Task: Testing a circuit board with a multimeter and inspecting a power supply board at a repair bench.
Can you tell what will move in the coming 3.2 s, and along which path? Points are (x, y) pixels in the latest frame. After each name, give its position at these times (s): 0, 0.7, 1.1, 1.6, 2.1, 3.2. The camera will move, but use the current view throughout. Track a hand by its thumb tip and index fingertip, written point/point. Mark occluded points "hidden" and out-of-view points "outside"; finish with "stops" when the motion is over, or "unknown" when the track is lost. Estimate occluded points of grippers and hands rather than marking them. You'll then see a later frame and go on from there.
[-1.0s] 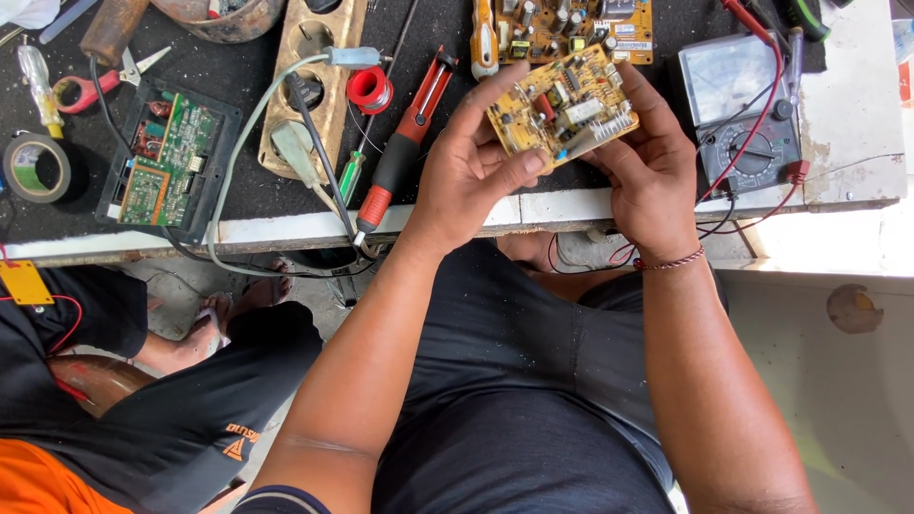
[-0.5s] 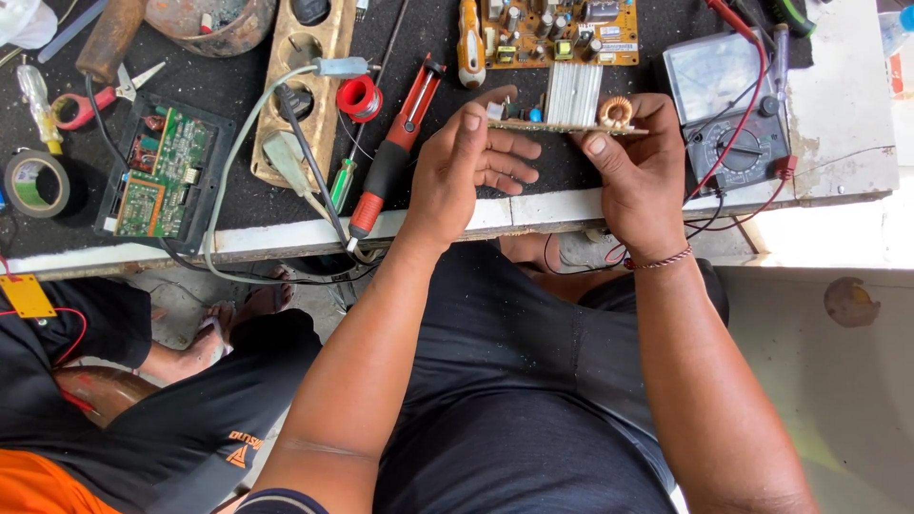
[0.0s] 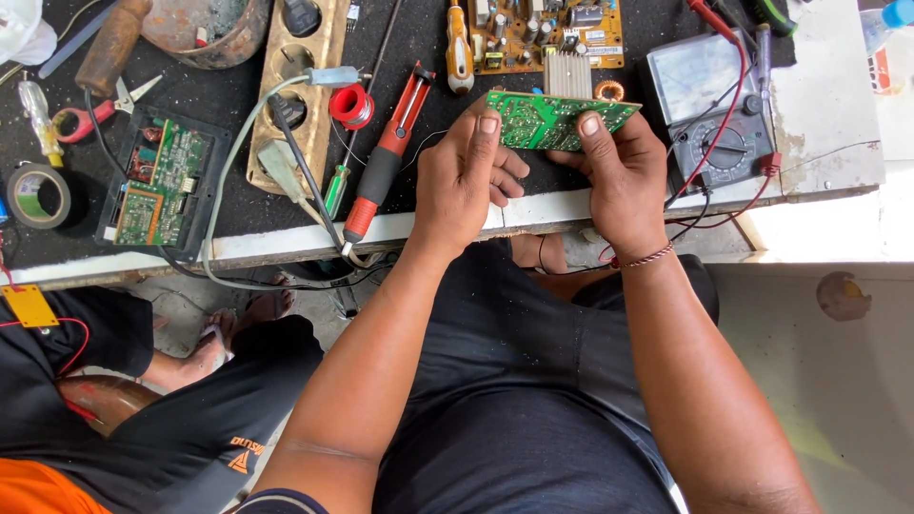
small yellow circuit board with heatsink and coil: (561, 117) (560, 135) (544, 148) (536, 146) (555, 159) (545, 145)
left hand: (489, 121)/(500, 99) (528, 163)/(508, 121) (547, 164)/(534, 96) (537, 165)/(523, 97) (550, 178)/(543, 115) (543, 172)/(527, 101)
right hand: (588, 117)/(584, 116) (581, 147)/(591, 126) (566, 158)/(570, 141) (558, 150)/(575, 107) (726, 134)/(753, 98) (763, 85)/(795, 73)

